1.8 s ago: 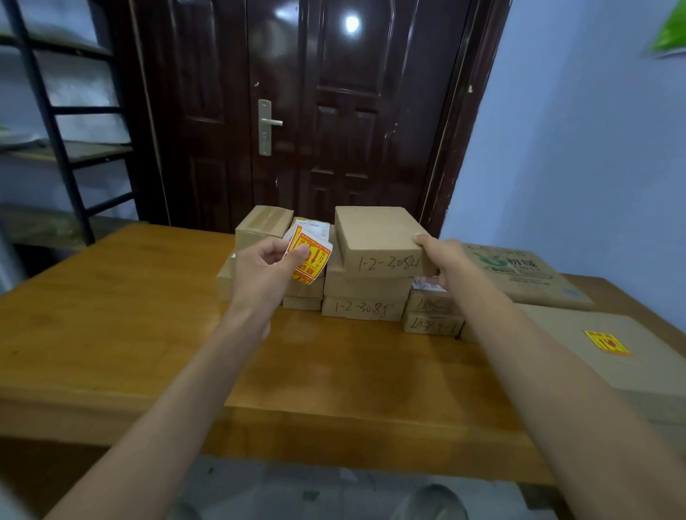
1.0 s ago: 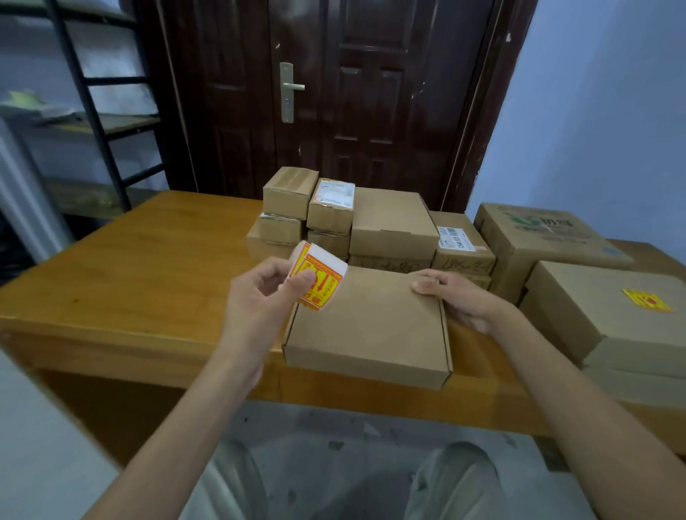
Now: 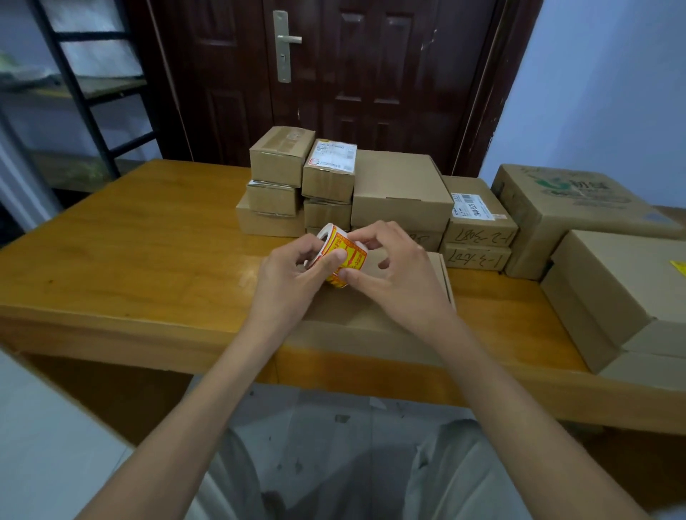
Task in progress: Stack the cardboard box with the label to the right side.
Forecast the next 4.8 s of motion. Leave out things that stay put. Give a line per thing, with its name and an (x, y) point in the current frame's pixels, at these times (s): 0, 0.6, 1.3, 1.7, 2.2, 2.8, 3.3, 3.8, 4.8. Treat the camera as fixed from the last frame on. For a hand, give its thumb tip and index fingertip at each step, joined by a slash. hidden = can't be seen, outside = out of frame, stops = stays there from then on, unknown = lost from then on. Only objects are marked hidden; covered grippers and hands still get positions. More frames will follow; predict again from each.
roll of yellow and red labels: (340, 254) (338, 249) (336, 252) (335, 251) (339, 246) (326, 233) stops
yellow and red fragile sticker: hidden hidden hidden (347, 259) (396, 208) (365, 276) stops
left hand: (341, 249)/(336, 259) (340, 269)/(339, 252) (341, 272)/(340, 255) (343, 273)/(341, 256) (336, 260)/(338, 248) (324, 240)/(323, 230) (324, 239)/(321, 228) (315, 234)/(313, 227) (322, 236)/(318, 227)
right hand: (342, 269)/(351, 239) (347, 269)/(353, 236) (354, 266)/(359, 249) (363, 257)/(363, 256) (411, 216)/(407, 214) (373, 262)/(372, 245) (366, 264)/(350, 237) stops

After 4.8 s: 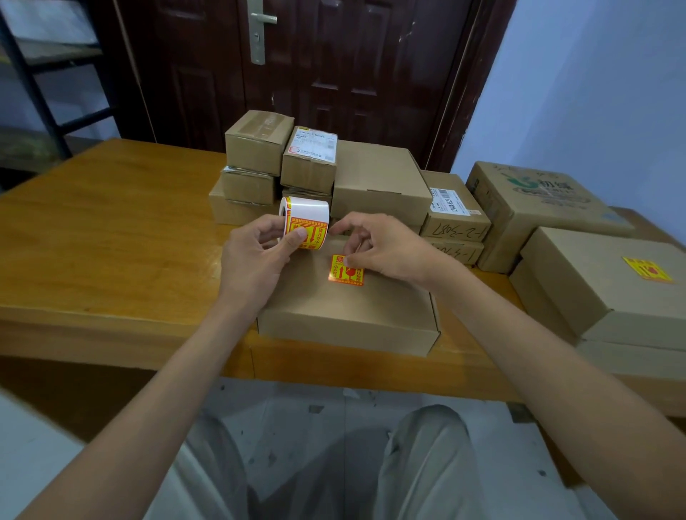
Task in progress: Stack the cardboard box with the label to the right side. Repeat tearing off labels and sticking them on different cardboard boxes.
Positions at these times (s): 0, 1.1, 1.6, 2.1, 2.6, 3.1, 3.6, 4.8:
roll of yellow and red labels: (304, 222) (312, 226) (285, 227) (464, 122) (685, 166) (665, 188) (464, 126) (299, 175)
flat cardboard mailer box: (349, 294) (349, 294) (353, 296) (497, 223) (634, 259) (608, 266) (628, 257) (628, 257)
cardboard box marked 2-3-8158: (379, 182) (379, 182) (379, 182) (379, 182) (379, 182) (379, 182) (379, 182) (403, 238)
yellow and red fragile sticker: (346, 270) (345, 273) (352, 276) (503, 188) (678, 228) (651, 238) (665, 236) (665, 236)
left hand: (304, 228)/(299, 219) (313, 231)/(306, 222) (282, 236)/(286, 230) (469, 122)/(466, 123) outside/(683, 165) (672, 186)/(659, 183) (470, 120)/(465, 126) (293, 168)/(298, 166)
right hand: (347, 262)/(334, 233) (353, 301)/(345, 265) (417, 272)/(428, 248) (577, 190)/(578, 163) outside outside (532, 166)/(534, 141) (415, 314)/(412, 242)

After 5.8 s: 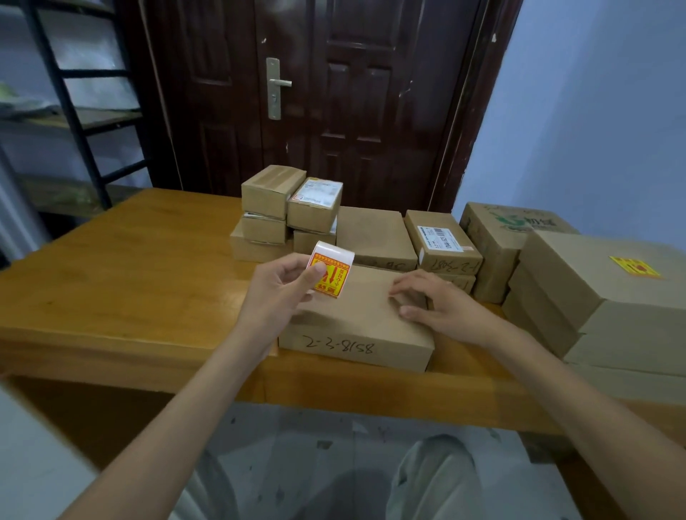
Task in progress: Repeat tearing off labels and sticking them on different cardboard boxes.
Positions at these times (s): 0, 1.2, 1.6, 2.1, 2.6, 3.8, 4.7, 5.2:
roll of yellow and red labels: (329, 269) (349, 276) (350, 277) (349, 277) (350, 278) (319, 255) (324, 259) (324, 260)
yellow and red fragile sticker: hidden hidden hidden hidden (371, 259) (355, 293) stops
left hand: (322, 264)/(328, 266) (351, 286)/(349, 274) (355, 286)/(348, 273) (355, 292)/(348, 274) (354, 291)/(348, 276) (325, 259)/(321, 254) (330, 261)/(326, 255) (330, 263)/(325, 256)
right hand: (400, 311)/(390, 293) (354, 274)/(358, 253) (360, 272)/(362, 261) (361, 274)/(362, 264) (378, 262)/(377, 265) (360, 282)/(360, 282) (358, 301)/(354, 293) (362, 313)/(349, 286)

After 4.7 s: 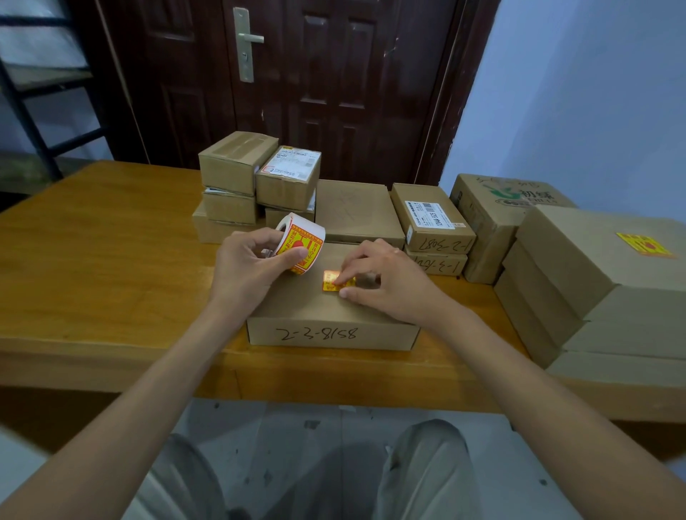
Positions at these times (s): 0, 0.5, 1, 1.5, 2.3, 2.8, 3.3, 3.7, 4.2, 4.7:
roll of yellow and red labels: (299, 243) (299, 244) (273, 244) (295, 163) (672, 136) (648, 154) (381, 233) (272, 278) (254, 285) (244, 284)
cardboard box marked 2-3-8158: (333, 299) (333, 299) (329, 302) (387, 229) outside outside (596, 235) stops
cardboard box marked 1-2-3085: (357, 213) (357, 213) (357, 213) (357, 213) (357, 213) (357, 213) (357, 213) (357, 213) (355, 236) (375, 308)
yellow and red fragile sticker: (338, 281) (338, 282) (337, 283) (381, 220) outside outside stops
left hand: (306, 246)/(301, 238) (306, 247)/(301, 239) (276, 249)/(272, 245) (299, 163)/(298, 162) outside/(667, 136) (666, 148)/(646, 148) (396, 219)/(389, 227) (280, 266)/(278, 282) (257, 272)/(259, 285) (245, 269)/(246, 275)
right hand: (339, 289)/(335, 280) (343, 304)/(329, 273) (395, 282)/(397, 272) (450, 223)/(451, 204) outside outside (409, 248)/(404, 213) (348, 257)/(354, 215) (337, 280)/(352, 240) (425, 349)/(395, 325)

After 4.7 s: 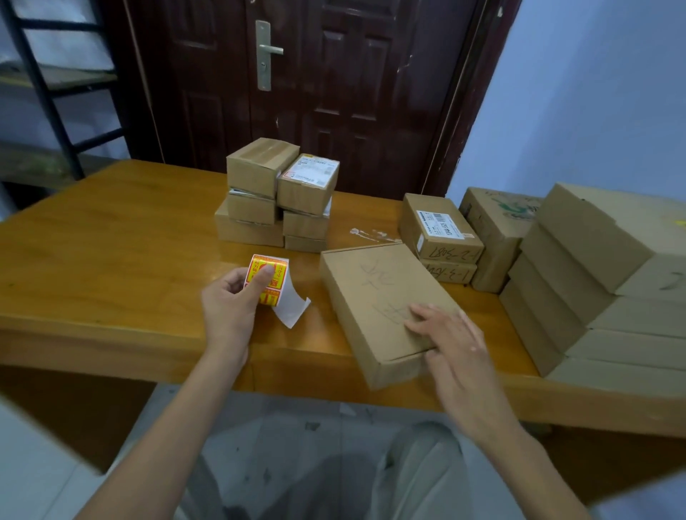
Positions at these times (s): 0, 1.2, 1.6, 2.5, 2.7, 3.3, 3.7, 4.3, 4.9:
roll of yellow and red labels: (267, 280) (267, 281) (253, 217) (326, 267) (324, 270) (311, 275) (313, 279) (304, 255) (283, 223)
cardboard box marked 1-2-3085: (388, 309) (401, 318) (376, 277) (337, 311) stops
yellow and red fragile sticker: hidden hidden hidden hidden hidden hidden hidden (370, 253) (340, 266)
left hand: (269, 266)/(269, 272) (270, 266)/(269, 270) (261, 206)/(258, 212) (328, 249)/(334, 262) (323, 277)/(334, 265) (321, 280)/(311, 257) (321, 287)/(315, 260) (313, 256)/(301, 233) (292, 233)/(279, 220)
right hand: (435, 349)/(407, 325) (428, 405)/(431, 337) (456, 239)/(438, 241) (326, 280)/(339, 238) (327, 280)/(338, 256) (332, 277)/(333, 272) (339, 288)/(334, 283) (383, 247)/(380, 248) (350, 254)/(353, 265)

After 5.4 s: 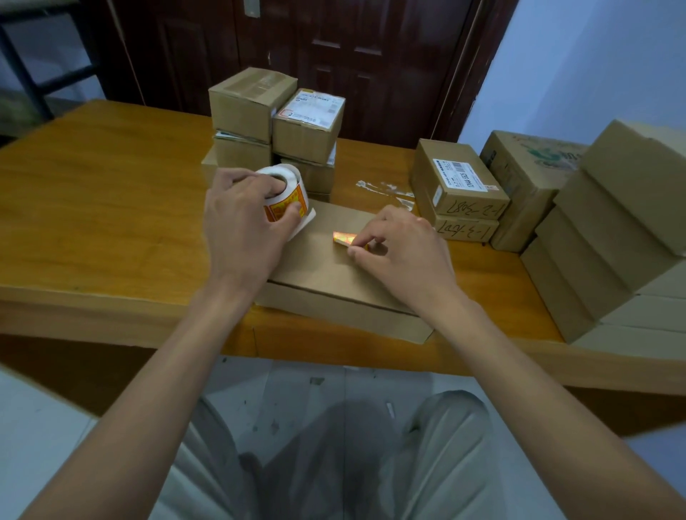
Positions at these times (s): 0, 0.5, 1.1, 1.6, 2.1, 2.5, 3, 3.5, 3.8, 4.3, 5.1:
roll of yellow and red labels: (283, 194) (283, 195) (280, 199) (279, 207) outside outside outside outside (545, 6) (367, 223) (402, 221)
cardboard box marked 1-2-3085: (345, 272) (345, 272) (345, 272) (377, 267) (467, 72) outside outside outside stops
yellow and red fragile sticker: (345, 239) (343, 241) (352, 246) (379, 246) (462, 32) outside outside outside stops
left hand: (294, 205)/(278, 189) (295, 206)/(279, 189) (289, 200)/(275, 187) (280, 195)/(277, 193) outside outside outside outside outside (379, 222)/(367, 208) (430, 219)/(430, 193)
right hand: (347, 242)/(351, 239) (346, 240)/(349, 238) (396, 233)/(390, 201) (446, 258)/(468, 230) (570, 58)/(557, 40) outside outside outside outside (462, 233)/(493, 200) (478, 233)/(499, 210)

